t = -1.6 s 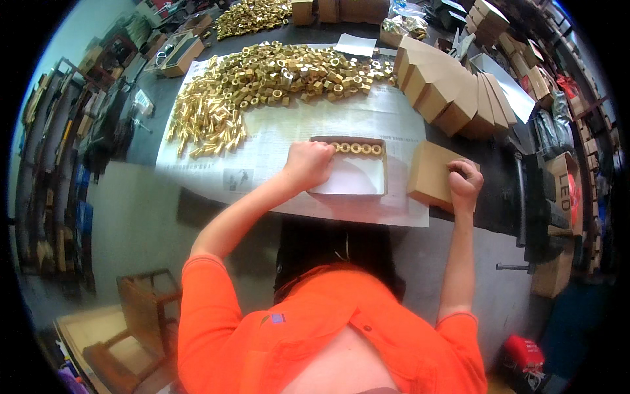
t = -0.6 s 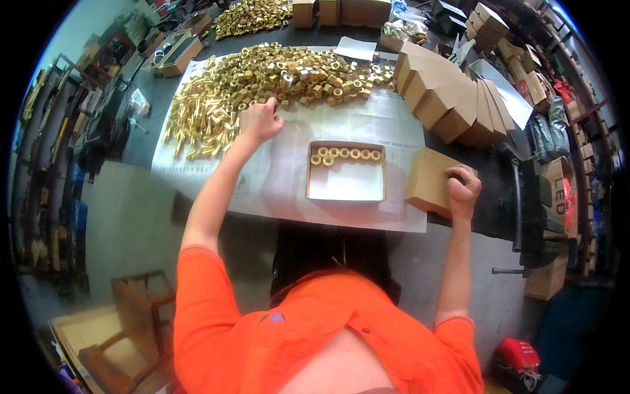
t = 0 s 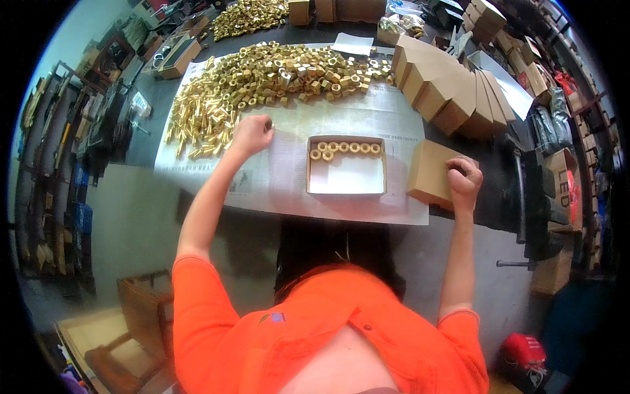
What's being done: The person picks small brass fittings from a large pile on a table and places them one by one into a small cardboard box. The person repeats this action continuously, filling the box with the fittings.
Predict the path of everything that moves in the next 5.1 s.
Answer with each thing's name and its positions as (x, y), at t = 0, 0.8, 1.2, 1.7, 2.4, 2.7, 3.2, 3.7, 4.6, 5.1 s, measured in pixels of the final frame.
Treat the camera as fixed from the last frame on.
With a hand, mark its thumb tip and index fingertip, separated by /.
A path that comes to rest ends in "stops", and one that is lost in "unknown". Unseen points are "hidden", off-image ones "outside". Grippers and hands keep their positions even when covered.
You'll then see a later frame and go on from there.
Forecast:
brass hex nut: (268, 125) hidden hidden (338, 156) stops
brass hex nut: hidden hidden hidden hidden (303, 98) (303, 101) (332, 146) (338, 150) (349, 157) (349, 157)
left hand: (276, 129)/(269, 127) (338, 161)/(332, 160) (339, 160)/(334, 158) (303, 110)/(302, 107) (305, 105)/(300, 98) (304, 107)/(299, 104) (333, 152)/(333, 147) (347, 162)/(343, 158) (290, 113)/(285, 104) (296, 117)/(294, 111)

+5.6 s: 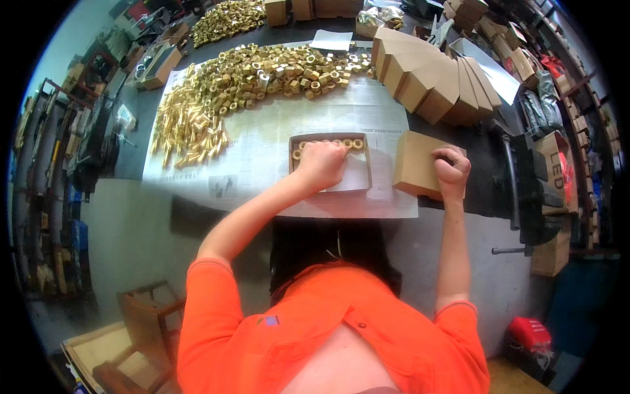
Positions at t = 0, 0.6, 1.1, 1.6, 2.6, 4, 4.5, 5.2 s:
brass hex nut: (302, 128) (343, 154) stops
brass hex nut: hidden hidden (292, 92) (334, 131) (354, 153) stops
brass hex nut: hidden hidden hidden hidden hidden (273, 116) (360, 162) (361, 161)
left hand: (340, 161)/(336, 159) (302, 104)/(299, 96) (294, 99)/(287, 92) (340, 141)/(337, 140) (307, 99)/(305, 91) (275, 121)/(272, 117) (357, 170)/(355, 166) (360, 160)/(357, 152)

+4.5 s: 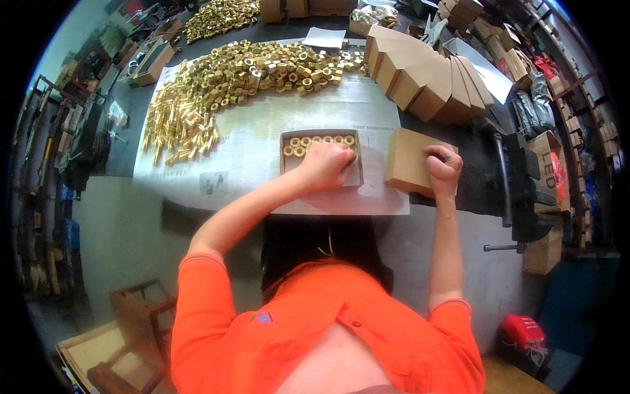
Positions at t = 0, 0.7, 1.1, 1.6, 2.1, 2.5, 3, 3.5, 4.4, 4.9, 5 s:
brass hex nut: hidden hidden hidden (290, 101) (268, 110) (262, 112) (298, 135) (341, 159) stops
left hand: (348, 167)/(347, 163) (352, 156)/(348, 149) (298, 99)/(294, 89) (293, 100)/(290, 101) (264, 120)/(262, 116) (266, 120)/(261, 113) (300, 141)/(302, 136) (338, 167)/(337, 160) (310, 89)/(307, 83) (296, 107)/(286, 117) (293, 107)/(285, 118)

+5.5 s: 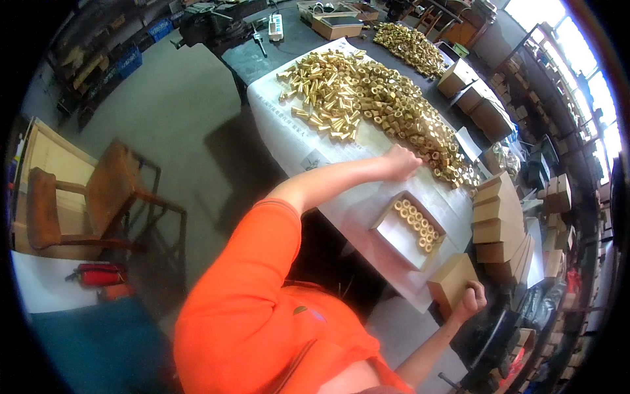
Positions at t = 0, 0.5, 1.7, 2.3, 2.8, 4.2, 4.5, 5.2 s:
brass hex nut: (419, 164) (404, 166) (415, 235) stops
brass hex nut: hidden hidden hidden (425, 167) (397, 167) (399, 225) (401, 226) (404, 227)
left hand: (414, 175)/(408, 166) (397, 169)/(398, 164) (424, 208)/(424, 200) (424, 174)/(420, 168) (405, 162)/(393, 160) (394, 230)/(398, 225) (394, 228)/(397, 223) (399, 231)/(401, 226)

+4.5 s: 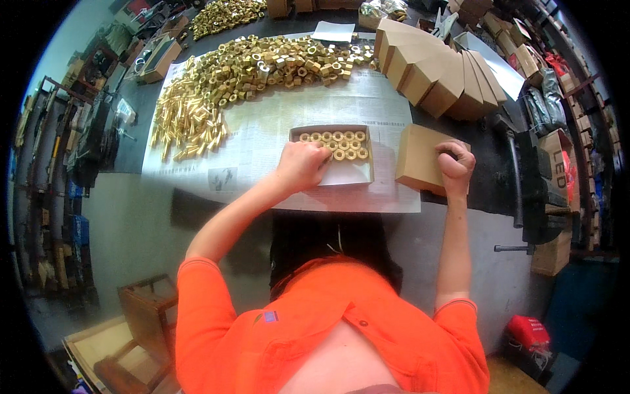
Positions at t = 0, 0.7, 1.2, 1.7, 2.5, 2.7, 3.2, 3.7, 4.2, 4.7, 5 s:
brass hex nut: hidden hidden (311, 65) (306, 63) (311, 146) (319, 158) stops
brass hex nut: hidden hidden hidden hidden hidden hidden hidden hidden (301, 94) (289, 137) (295, 134)
left hand: (323, 164)/(323, 157) (328, 164)/(327, 157) (314, 68)/(307, 64) (312, 65)/(307, 65) (312, 154)/(311, 146) (317, 165)/(312, 161) (313, 162)/(311, 159) (325, 90)/(328, 82) (310, 102)/(304, 94) (291, 148)/(291, 140) (297, 143)/(300, 138)

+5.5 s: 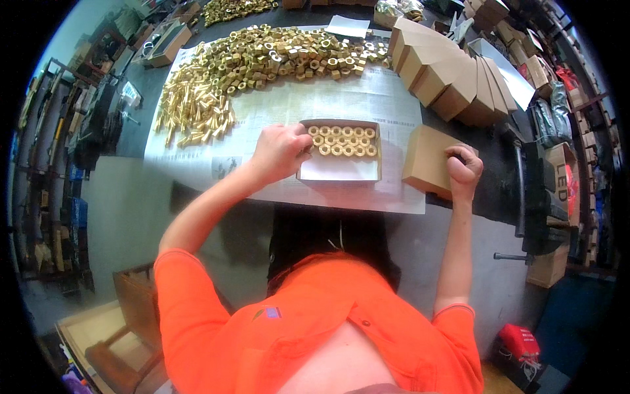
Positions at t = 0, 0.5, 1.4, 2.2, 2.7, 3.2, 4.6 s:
brass hex nut: hidden hidden hidden (299, 105) (301, 97) (292, 150) (306, 158)
left hand: (308, 156)/(303, 147) (313, 156)/(304, 155) (328, 93)/(325, 89) (304, 102)/(299, 105) (304, 104)/(301, 98) (298, 154)/(298, 147) (301, 111)/(300, 104)

